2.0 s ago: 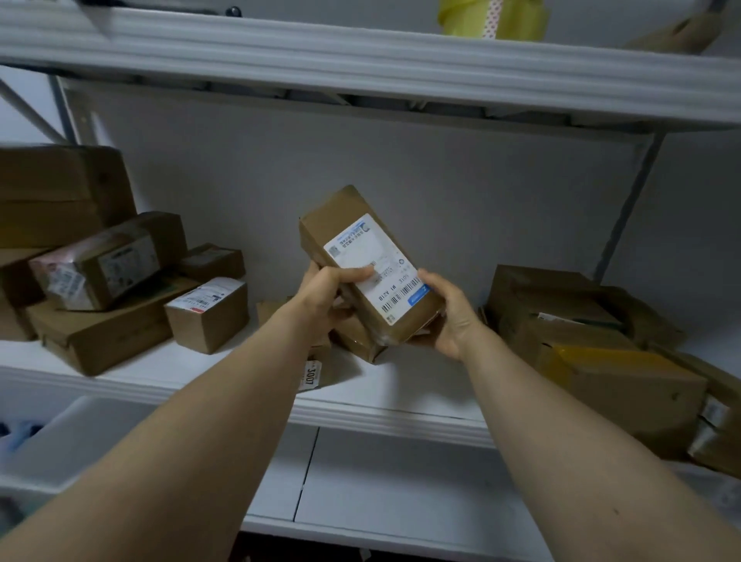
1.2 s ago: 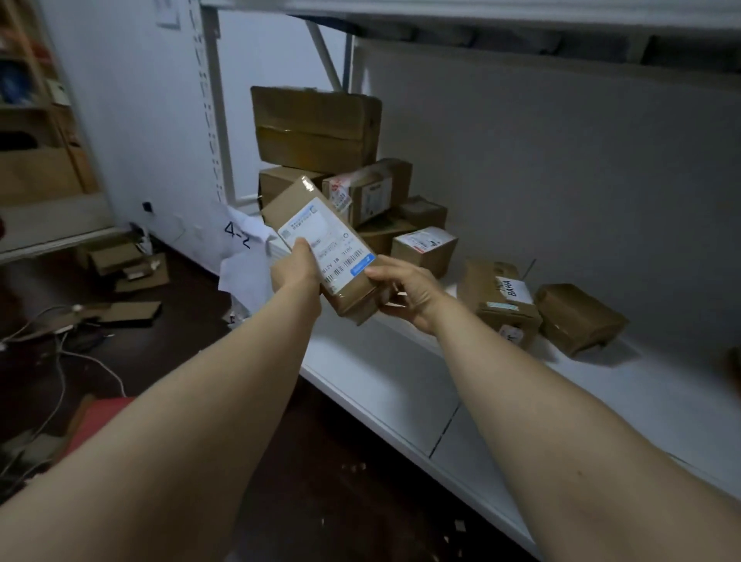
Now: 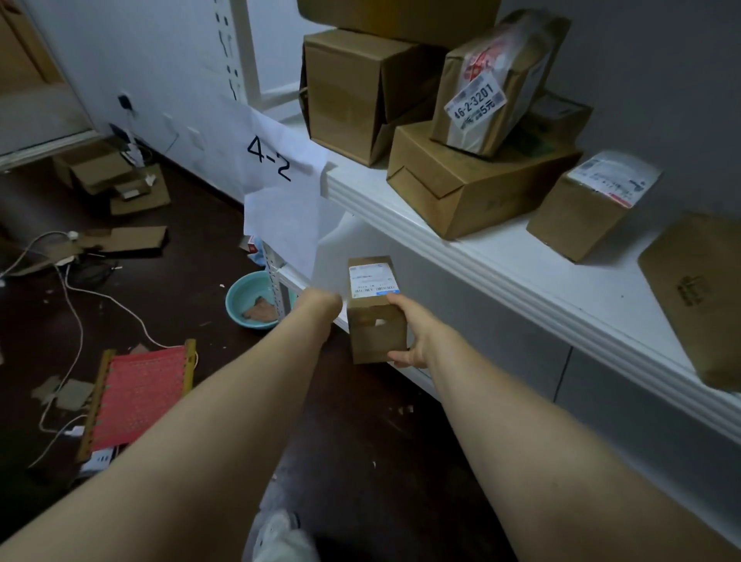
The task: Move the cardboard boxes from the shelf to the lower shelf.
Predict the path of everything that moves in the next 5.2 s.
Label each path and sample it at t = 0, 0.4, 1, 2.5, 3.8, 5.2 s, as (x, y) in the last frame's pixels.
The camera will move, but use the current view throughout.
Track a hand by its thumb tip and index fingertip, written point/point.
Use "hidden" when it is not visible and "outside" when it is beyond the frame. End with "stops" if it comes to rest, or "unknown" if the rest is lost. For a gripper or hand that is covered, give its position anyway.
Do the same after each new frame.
small cardboard box with white and blue label: (375, 308) (365, 291) (359, 284) stops
narrow cardboard box with red-printed tape: (498, 83) (498, 83) (498, 83) (505, 75) (600, 23) (286, 214)
right hand: (382, 295)/(389, 312) (360, 278)/(359, 293) (351, 297)/(350, 289) (551, 76)/(539, 90) (565, 137)/(607, 131) (301, 172)/(307, 219)

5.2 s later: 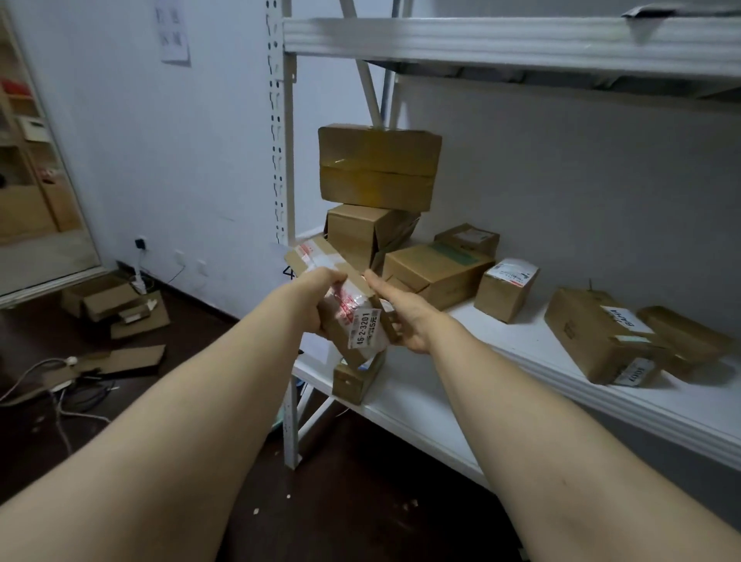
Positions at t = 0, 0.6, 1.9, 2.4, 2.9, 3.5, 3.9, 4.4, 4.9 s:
small cardboard box with white and blue label: (355, 378) (355, 378) (355, 378) (358, 366) (361, 353) stops
narrow cardboard box with red-printed tape: (342, 301) (376, 389) (400, 373) (388, 369) (384, 375) stops
left hand: (351, 278)/(342, 296) (355, 363)/(354, 367) (359, 367)/(350, 360) unknown
right hand: (362, 278)/(359, 300) (358, 372)/(361, 355) (380, 379)/(414, 383) (385, 383)/(381, 387) (391, 380)/(388, 382) (393, 329)/(388, 328) (467, 290)/(457, 285) (526, 304)/(526, 298) (531, 312)/(525, 302)

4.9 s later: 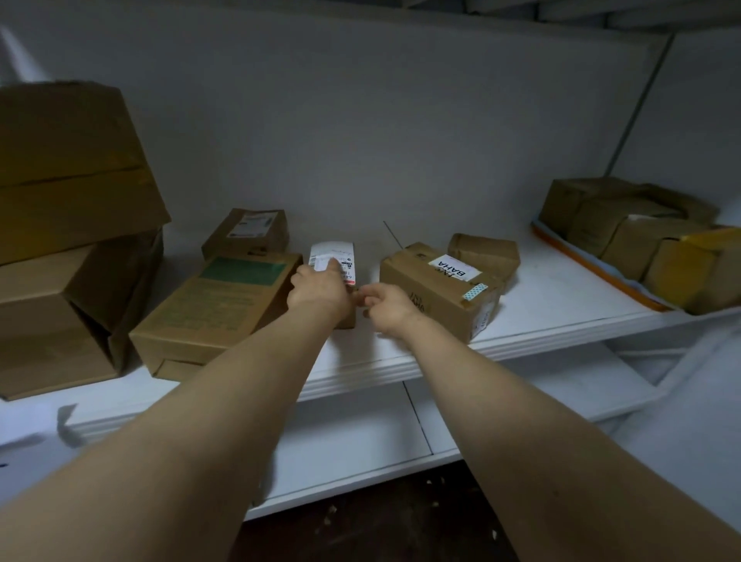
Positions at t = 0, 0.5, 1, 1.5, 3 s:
cardboard box with green patch: (218, 311) (230, 321) (239, 322) (240, 379) outside
small cardboard box with white and red label: (332, 278) (348, 279) stops
left hand: (362, 293)/(332, 266) (252, 286)/(217, 268) (197, 315)/(183, 326) (180, 388)/(150, 413) outside
right hand: (375, 307)/(360, 294) (323, 292)/(307, 281) (252, 313)/(265, 323) (267, 364)/(271, 343) outside

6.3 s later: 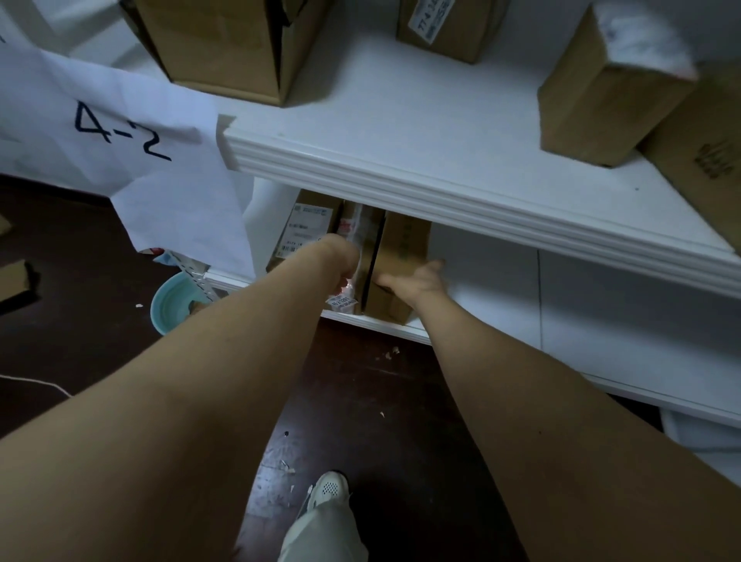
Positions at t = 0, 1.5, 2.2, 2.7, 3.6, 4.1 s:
left hand: (348, 266)/(349, 268) outside outside outside (356, 9)/(388, 33) outside
right hand: (376, 273)/(439, 261) outside outside outside (668, 43)/(703, 70) outside

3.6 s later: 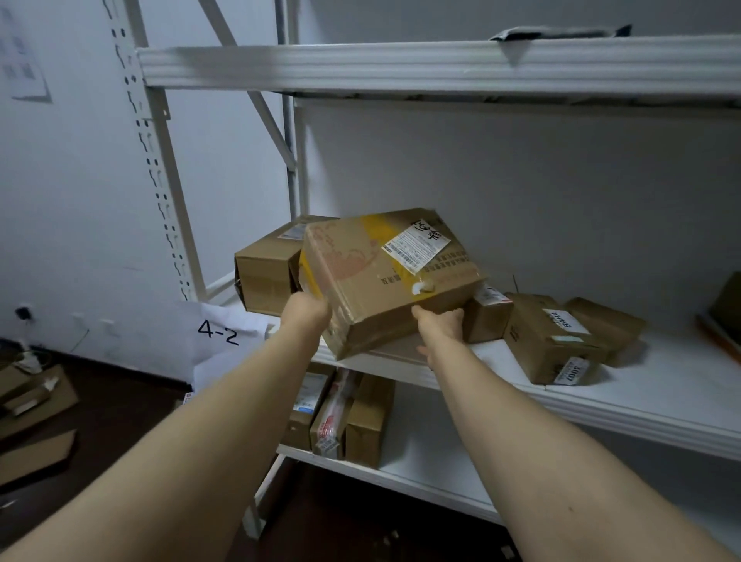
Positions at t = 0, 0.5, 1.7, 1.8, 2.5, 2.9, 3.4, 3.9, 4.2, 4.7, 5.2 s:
large cardboard box with yellow tape: (388, 278) (381, 273) (404, 303) (407, 303) (414, 313) (408, 311) (405, 291) (387, 323) (396, 322) (404, 387) outside
left hand: (316, 303)/(325, 309) (321, 240)/(309, 252) (377, 274)/(334, 274) (356, 273)/(350, 276) (380, 283)/(373, 294) (413, 299)/(370, 327) (394, 289)/(378, 318) (324, 313)/(327, 321) (350, 322)/(368, 356) (380, 386)/(331, 409) (368, 473)/(281, 485)
right hand: (415, 307)/(451, 310) (380, 279)/(445, 276) (442, 284)/(460, 297) (449, 294)/(467, 305) (489, 298)/(498, 307) (460, 263)/(482, 267) (486, 266)/(477, 282) (443, 295)/(454, 314) (470, 318)/(465, 319) (482, 386)/(474, 401) (435, 489)/(449, 537)

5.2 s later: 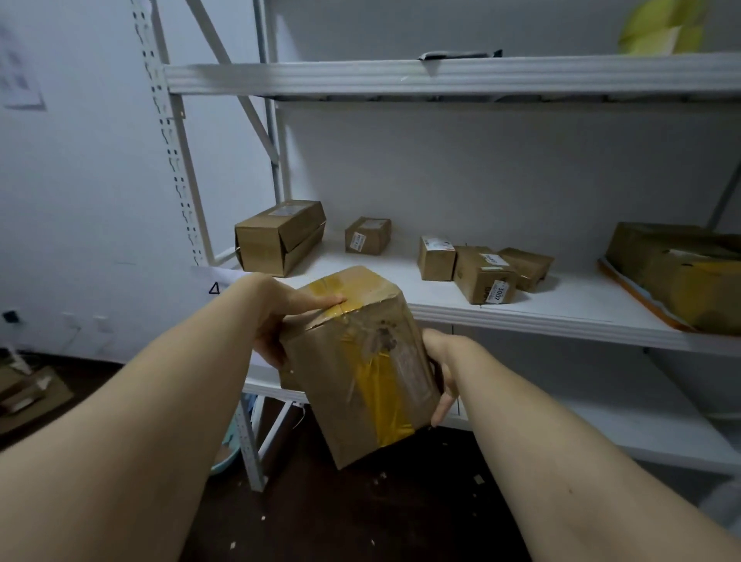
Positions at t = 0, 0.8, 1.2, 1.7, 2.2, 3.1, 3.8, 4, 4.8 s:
large cardboard box with yellow tape: (359, 362) (444, 391) (492, 384) (546, 388) (607, 384) (661, 372) hidden hidden hidden
left hand: (351, 299)/(299, 338) (448, 353)/(413, 380) (493, 358)/(468, 374) (522, 383)/(521, 380) (583, 389)/(578, 385) (617, 360)/(622, 362) (440, 248)/(445, 249) (378, 236)/(378, 239) (261, 218)/(243, 224)
right hand: (394, 334)/(406, 373) (481, 399)/(474, 425) (534, 405)/(509, 427) (600, 404)/(585, 426) (602, 398)/(607, 420) (610, 356)/(610, 359) (453, 254)/(453, 254) (395, 245)/(393, 246) (289, 213)/(308, 225)

